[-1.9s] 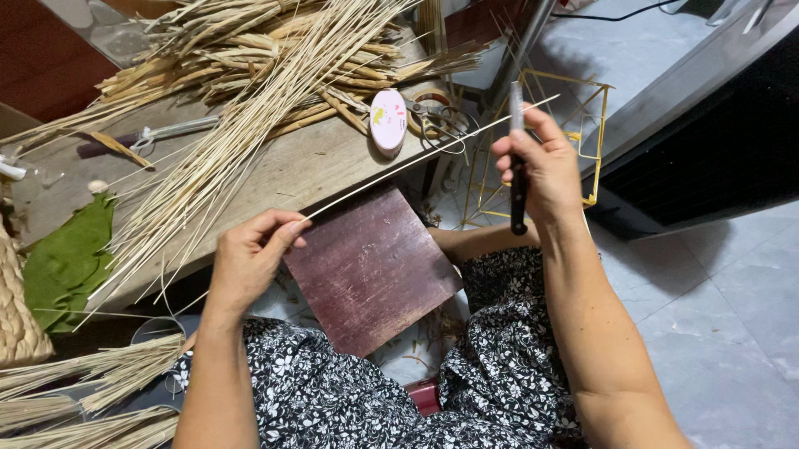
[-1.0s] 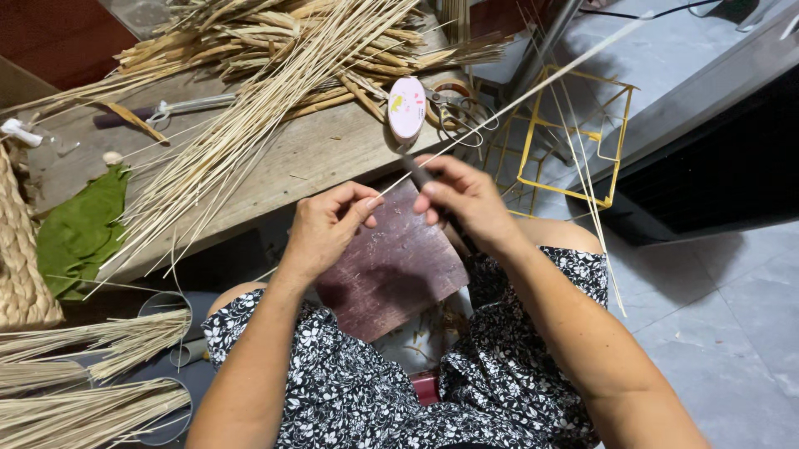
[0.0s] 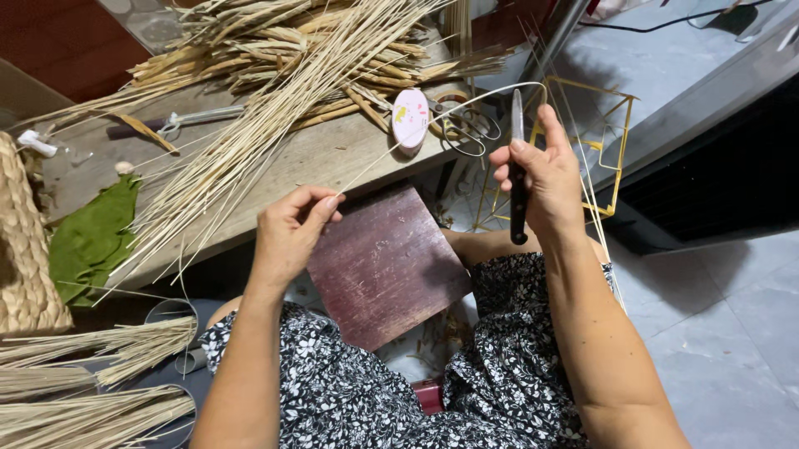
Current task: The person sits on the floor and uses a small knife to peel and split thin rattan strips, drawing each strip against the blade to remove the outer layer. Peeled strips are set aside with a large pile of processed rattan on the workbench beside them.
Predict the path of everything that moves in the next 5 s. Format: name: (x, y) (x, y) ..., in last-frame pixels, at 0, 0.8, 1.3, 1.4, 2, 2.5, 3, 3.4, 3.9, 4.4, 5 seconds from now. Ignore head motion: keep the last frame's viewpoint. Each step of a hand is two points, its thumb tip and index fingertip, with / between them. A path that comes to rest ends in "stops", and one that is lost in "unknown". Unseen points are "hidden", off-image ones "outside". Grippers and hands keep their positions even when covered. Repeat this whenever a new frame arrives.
small black-handled knife: (518, 167) (426, 213) (532, 166) (561, 158) (504, 172) (419, 215) (461, 197) (434, 205) (472, 179) (533, 161) (588, 150)
thin pale rattan strip: (381, 158) (473, 145) (404, 177) (388, 175) (51, 228) (326, 163) (432, 157) (436, 160) (417, 169) (381, 192) (373, 190)
left hand: (333, 200)/(338, 198) (392, 205)/(396, 200) (339, 211)/(345, 207) (318, 209)/(323, 207) (107, 221)/(107, 214) (341, 167)/(345, 162) (361, 182)/(355, 169) (374, 197)/(377, 190) (349, 212)/(352, 207) (314, 226)/(318, 222) (305, 222)/(310, 218)
right hand: (521, 143)/(545, 108) (420, 204)/(405, 186) (532, 141)/(530, 118) (561, 130)/(565, 106) (497, 149)/(486, 134) (418, 215)/(399, 172) (449, 182)/(436, 156) (426, 197)/(412, 168) (465, 163)/(458, 138) (528, 138)/(528, 111) (597, 116)/(601, 92)

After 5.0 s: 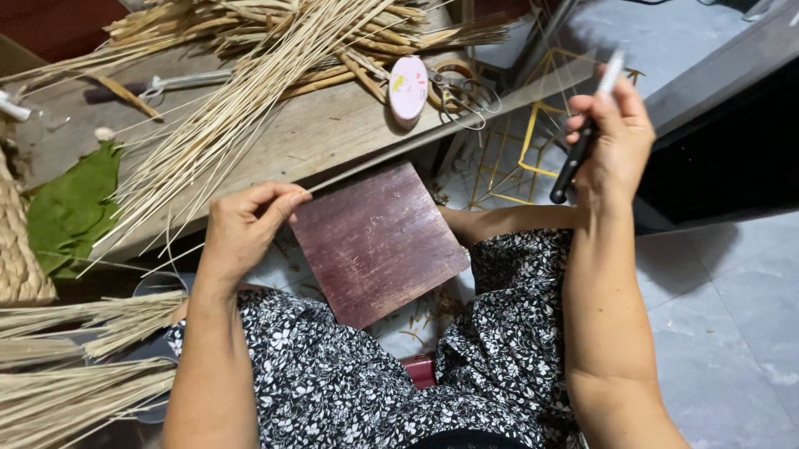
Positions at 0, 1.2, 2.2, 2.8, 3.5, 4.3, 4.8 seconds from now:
small black-handled knife: (588, 128) (487, 149) (521, 137) (412, 173) (515, 138) (507, 150) (409, 190)
thin pale rattan strip: (368, 165) (403, 148) (337, 148) (408, 144) (395, 153) (352, 145) (427, 136)
left hand: (297, 196)/(302, 192) (330, 189)/(336, 188) (307, 176)/(314, 174) (365, 172)/(370, 172) (328, 187)/(332, 186) (316, 180)/(321, 180) (376, 172)/(378, 171)
right hand: (599, 92)/(605, 67) (480, 125)/(476, 100) (519, 113)/(523, 81) (406, 171)/(393, 150) (509, 114)/(509, 87) (500, 126)/(502, 94) (399, 183)/(386, 161)

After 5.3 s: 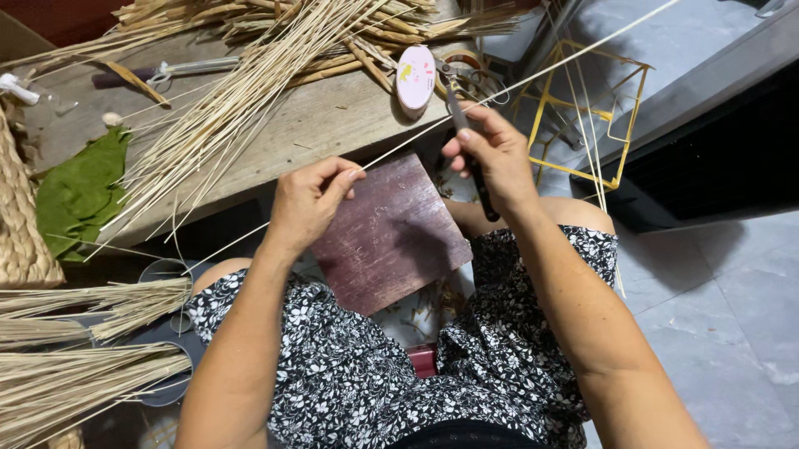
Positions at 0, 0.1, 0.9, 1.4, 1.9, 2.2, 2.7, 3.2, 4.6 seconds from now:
small black-handled knife: (469, 150) (488, 145) (599, 121) (418, 183) (447, 172) (507, 143) (561, 125) (472, 166) (565, 123)
thin pale rattan strip: (431, 128) (416, 136) (401, 139) (391, 140) (409, 142) (401, 138) (361, 148) (365, 136) (356, 151)
left hand: (354, 172)/(360, 171) (346, 173)/(351, 172) (293, 176)/(299, 173) (355, 165)/(361, 166) (368, 167)/(373, 167) (335, 168)/(341, 167) (296, 172)/(302, 174) (326, 165)/(332, 165) (290, 175)/(294, 176)
right hand: (462, 131)/(458, 107) (481, 124)/(478, 98) (615, 85)/(629, 60) (410, 181)/(398, 150) (436, 151)/(427, 129) (501, 118)/(501, 92) (568, 96)/(572, 73) (462, 146)/(455, 111) (578, 91)/(584, 66)

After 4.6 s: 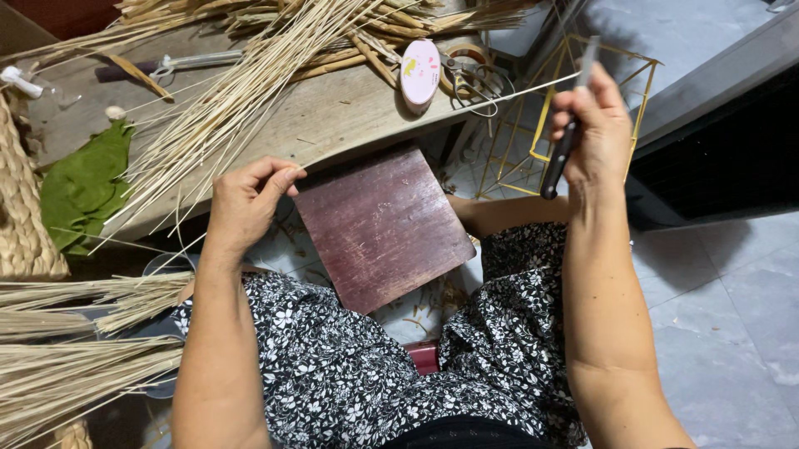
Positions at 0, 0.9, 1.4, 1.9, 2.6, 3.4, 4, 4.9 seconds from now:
small black-handled knife: (571, 120) (447, 165) (538, 127) (556, 119) (442, 171) (593, 117) (472, 153) (632, 144)
thin pale rattan strip: (360, 146) (419, 134) (371, 144) (394, 140) (427, 134) (316, 137) (408, 168) (608, 129)
left hand: (293, 170)/(297, 171) (351, 166)/(359, 169) (302, 174)/(310, 177) (299, 156)/(304, 158) (368, 168)/(368, 167) (286, 160)/(291, 159) (393, 173)/(394, 166) (321, 137)/(317, 131)
right hand: (584, 87)/(590, 61) (434, 145)/(424, 127) (540, 97)/(540, 76) (572, 82)/(561, 65) (434, 151)/(424, 130) (611, 84)/(617, 62) (453, 160)/(457, 149) (618, 152)/(628, 149)

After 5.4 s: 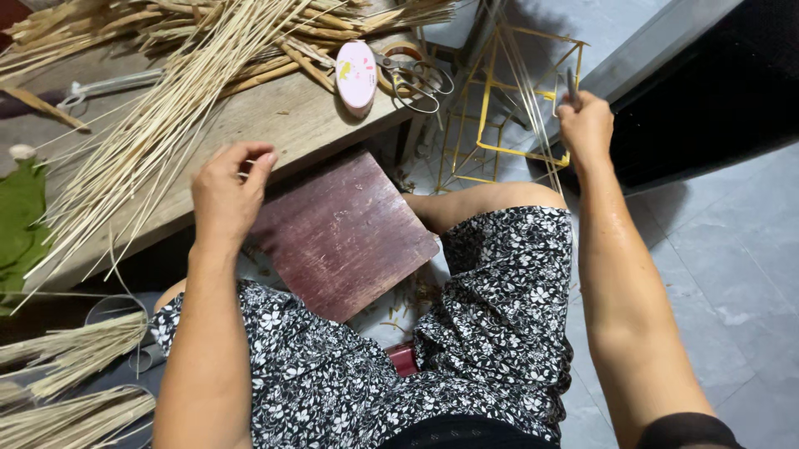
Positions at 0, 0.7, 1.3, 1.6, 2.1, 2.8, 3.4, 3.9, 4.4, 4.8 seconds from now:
small black-handled knife: (573, 95) (432, 153) (432, 150) (425, 149) (414, 134) (389, 147) (382, 191) (370, 183) (382, 163) (439, 130)
thin pale rattan strip: hidden hidden (205, 115) (215, 108) (235, 121) (334, 114) (343, 136) (377, 128) (373, 126) (346, 150)
left hand: (271, 156)/(267, 149) (219, 144)/(209, 133) (202, 120)/(200, 122) (198, 129)/(196, 133) (203, 176)/(203, 178) (279, 156)/(282, 159) (244, 194)/(251, 192) (323, 180)/(327, 178) (313, 175)/(316, 178) (287, 192)/(291, 194)
right hand: (558, 105)/(564, 95) (414, 148)/(396, 122) (417, 148)/(400, 123) (405, 141)/(389, 116) (395, 118)/(381, 113) (371, 135)/(350, 100) (370, 187)/(340, 147) (357, 174)/(335, 151) (371, 152)/(355, 130) (431, 111)/(424, 82)

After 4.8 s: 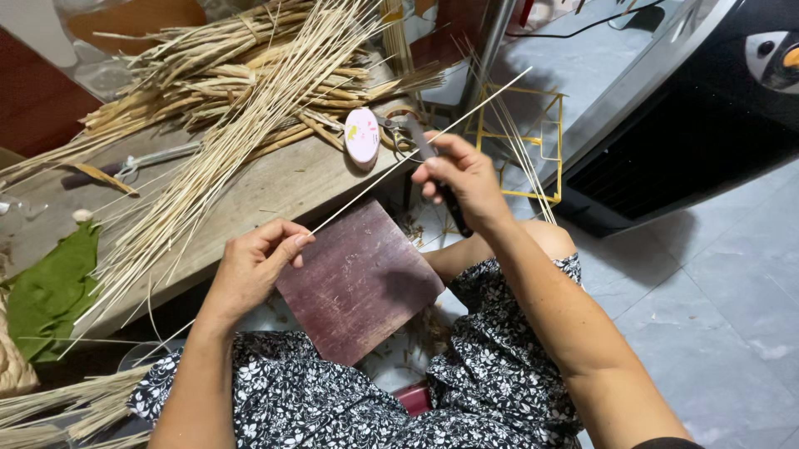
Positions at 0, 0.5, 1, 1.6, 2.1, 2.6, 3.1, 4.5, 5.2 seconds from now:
small black-handled knife: (439, 177) (489, 148) (526, 146) (394, 219) (457, 169) (489, 155) (517, 151) (524, 140) (408, 214)
thin pale rattan strip: (356, 200) (326, 221) (304, 217) (362, 204) (343, 209) (322, 223) (264, 210) (308, 206) (371, 197)
left hand: (304, 239)/(308, 241) (270, 255)/(279, 256) (239, 259)/(248, 256) (321, 237)/(324, 236) (281, 248)/(288, 248) (258, 263)/(265, 259) (226, 252)/(232, 251) (257, 257)/(267, 260) (321, 240)/(326, 245)
right hand: (430, 161)/(423, 137) (484, 131)/(482, 107) (527, 113)/(524, 93) (384, 213)/(368, 187) (452, 154)/(445, 131) (483, 138)/(480, 112) (519, 118)/(517, 96) (527, 113)/(522, 93) (401, 200)/(386, 184)

